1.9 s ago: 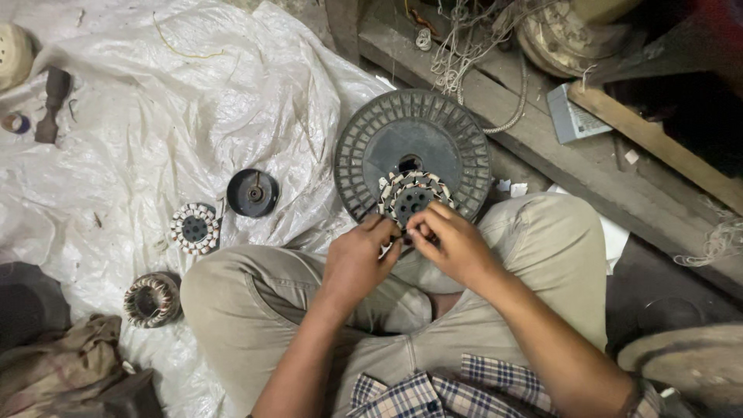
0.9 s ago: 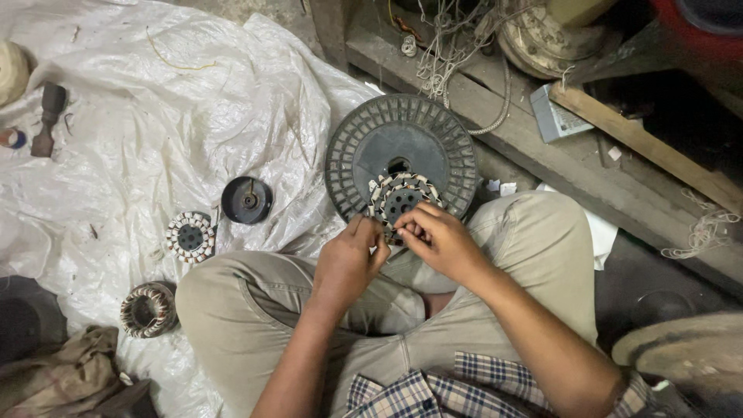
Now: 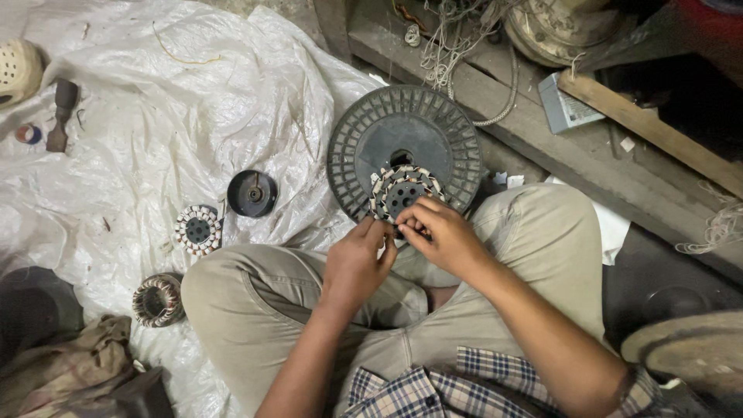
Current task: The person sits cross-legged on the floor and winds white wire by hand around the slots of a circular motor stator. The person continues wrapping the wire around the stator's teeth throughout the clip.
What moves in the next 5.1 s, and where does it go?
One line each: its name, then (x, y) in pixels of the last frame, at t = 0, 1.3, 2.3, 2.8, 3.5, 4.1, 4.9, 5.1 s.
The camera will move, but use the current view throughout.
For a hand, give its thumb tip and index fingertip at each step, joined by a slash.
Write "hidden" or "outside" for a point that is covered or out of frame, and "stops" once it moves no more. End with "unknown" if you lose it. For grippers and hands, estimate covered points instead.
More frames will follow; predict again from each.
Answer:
left hand: (393, 242)/(385, 237) (382, 218)/(376, 211) (381, 220)/(376, 214) (389, 241)/(384, 229) (395, 242)/(388, 227) (389, 238)/(379, 223) (397, 241)/(389, 228) (404, 237)/(389, 226)

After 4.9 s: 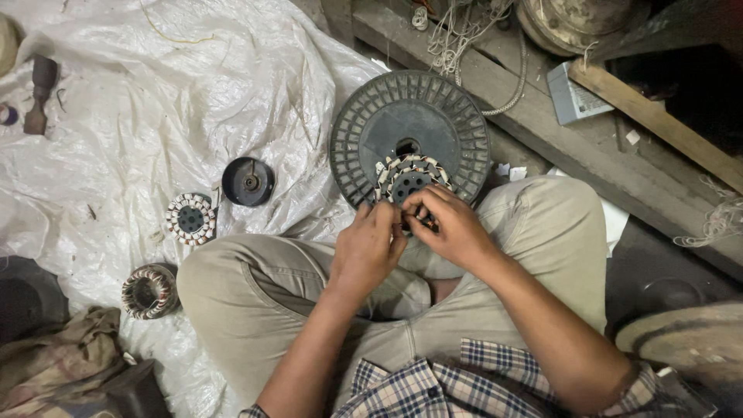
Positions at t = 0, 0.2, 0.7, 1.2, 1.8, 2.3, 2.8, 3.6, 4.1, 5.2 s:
thin white wire: hidden hidden hidden (395, 225) (396, 227) (397, 227) (400, 220) (386, 218) (392, 223) (381, 216)
left hand: (399, 233)/(392, 220) (406, 228)/(392, 218) (402, 234)/(394, 220) (397, 233)/(388, 217) (402, 231)/(385, 216) (397, 226)/(384, 215) (398, 234)/(393, 218) (384, 222)/(378, 205) (391, 235)/(378, 220) (370, 204)/(366, 202)
right hand: (409, 221)/(408, 206) (409, 221)/(408, 206) (409, 221)/(407, 207) (406, 228)/(406, 217) (407, 231)/(408, 222) (408, 227)/(407, 215) (408, 223)/(408, 211) (400, 218)/(399, 210) (403, 224)/(401, 213) (397, 227)/(394, 220)

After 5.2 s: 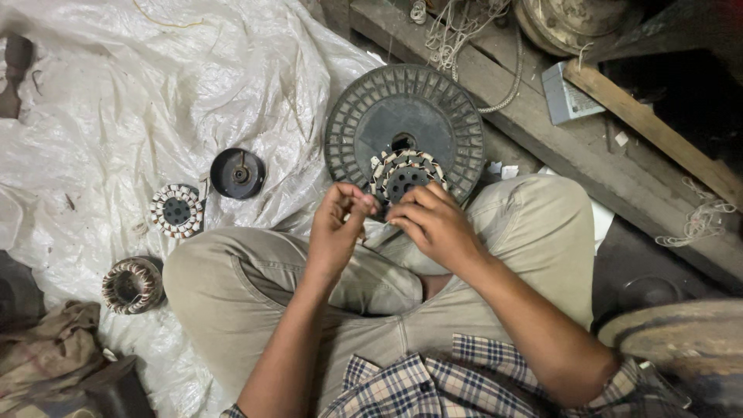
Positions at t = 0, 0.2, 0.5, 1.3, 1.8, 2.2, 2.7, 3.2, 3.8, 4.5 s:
thin white wire: (378, 212) (388, 217) (389, 217) (393, 216) (393, 215) (387, 220) (389, 222) (392, 217) (390, 217) (380, 221)
left hand: (368, 201)/(364, 199) (379, 208)/(377, 202) (388, 223)/(384, 216) (395, 226)/(386, 217) (398, 232)/(388, 221) (383, 272)/(373, 270) (384, 228)/(381, 219) (394, 224)/(382, 217) (388, 223)/(382, 216) (343, 195)/(354, 220)

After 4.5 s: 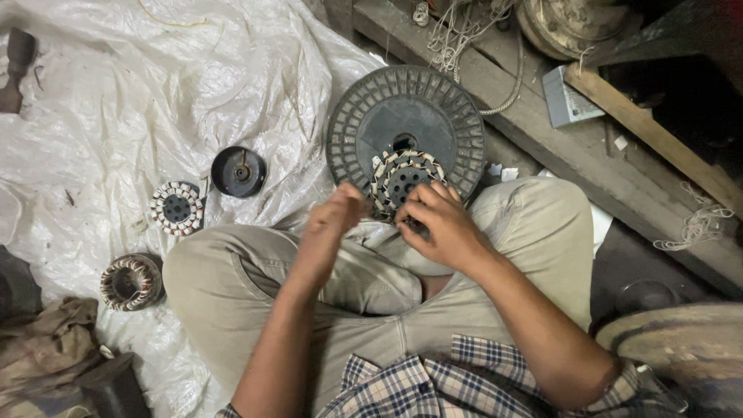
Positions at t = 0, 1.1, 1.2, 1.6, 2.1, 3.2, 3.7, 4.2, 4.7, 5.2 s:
left hand: (344, 195)/(355, 220) (392, 225)/(383, 218) (392, 219)/(380, 216) (387, 221)/(381, 216) (379, 209)/(376, 201) (383, 222)/(381, 214) (381, 225)/(371, 216) (389, 226)/(389, 221) (390, 222)/(380, 223) (361, 216)/(364, 209)

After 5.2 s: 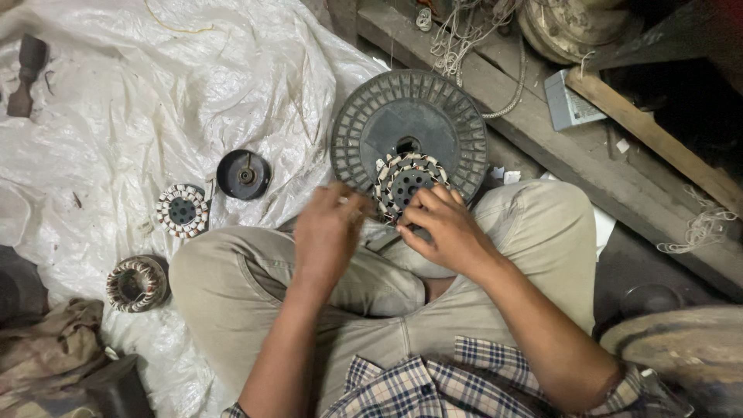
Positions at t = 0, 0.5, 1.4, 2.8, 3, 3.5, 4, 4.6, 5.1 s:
left hand: (363, 216)/(366, 209) (383, 220)/(382, 216) (385, 226)/(383, 220) (355, 205)/(349, 198) (385, 225)/(381, 221) (383, 221)/(378, 217) (381, 210)/(375, 204) (380, 208)/(374, 203) (385, 214)/(381, 207)
right hand: (401, 233)/(406, 226) (400, 234)/(407, 226) (401, 234)/(407, 226) (401, 230)/(411, 218) (406, 220)/(416, 210) (407, 219)/(408, 211) (394, 224)/(392, 215) (395, 222)/(398, 217) (392, 218)/(400, 213)

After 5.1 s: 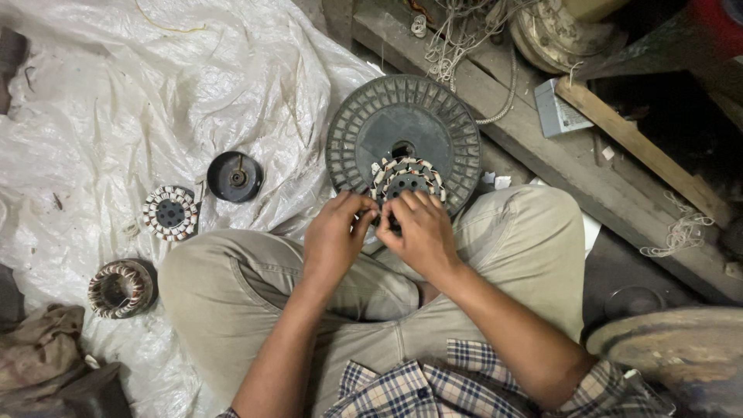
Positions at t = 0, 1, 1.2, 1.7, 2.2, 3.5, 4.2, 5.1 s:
thin white wire: (378, 215) (388, 214) (388, 214) (387, 212) (340, 220) (386, 210) (386, 209) (371, 217)
left hand: (376, 214)/(372, 207) (381, 222)/(374, 218) (384, 216)/(372, 215) (380, 226)/(377, 220) (280, 183)/(296, 220) (375, 222)/(374, 218) (385, 225)/(374, 217) (364, 212)/(360, 204)

